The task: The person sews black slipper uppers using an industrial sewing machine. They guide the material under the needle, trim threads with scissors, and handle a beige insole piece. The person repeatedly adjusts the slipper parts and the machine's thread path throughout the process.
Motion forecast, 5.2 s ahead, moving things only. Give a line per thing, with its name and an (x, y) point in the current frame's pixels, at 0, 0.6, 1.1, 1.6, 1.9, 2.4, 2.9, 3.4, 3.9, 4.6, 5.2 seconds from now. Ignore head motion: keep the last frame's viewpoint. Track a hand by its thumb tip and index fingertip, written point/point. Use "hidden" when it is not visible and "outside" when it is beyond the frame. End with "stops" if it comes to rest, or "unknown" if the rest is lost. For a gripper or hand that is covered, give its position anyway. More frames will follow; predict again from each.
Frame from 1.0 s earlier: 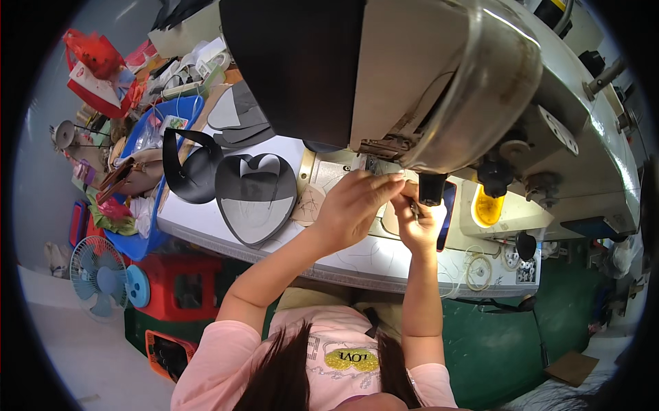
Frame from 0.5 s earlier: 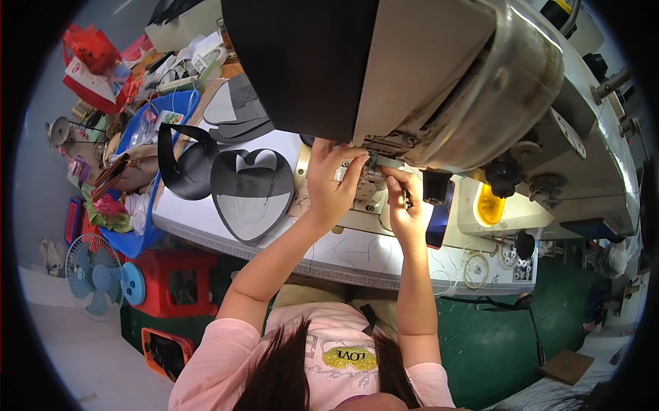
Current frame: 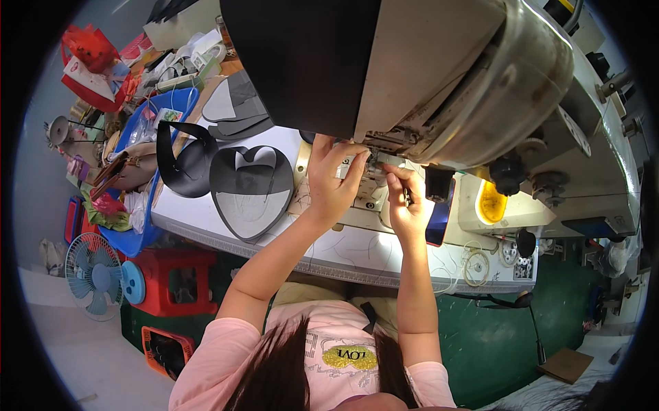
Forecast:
yellow-green thread snips: (407, 195) (407, 194) (406, 194) (405, 192) (387, 184) (383, 184) (442, 207) (458, 235) (468, 254) (453, 257) (451, 252)
left hand: (363, 155)/(361, 152) (364, 155)/(363, 153) (366, 154)/(364, 151) (366, 156)/(363, 150) (363, 159)/(361, 152) (353, 152)/(347, 135) (303, 187)/(301, 163) (328, 190)/(330, 178) (354, 194)/(348, 189) (346, 265)/(343, 268) (326, 149)/(330, 135)
right hand: (389, 175)/(386, 168) (389, 175)/(387, 168) (389, 173)/(387, 168) (389, 172)/(388, 165) (390, 170)/(384, 156) (382, 170)/(384, 157) (429, 191)/(432, 186) (369, 180)/(394, 157) (457, 247)/(454, 239) (450, 251)/(452, 246) (448, 246)/(453, 243)

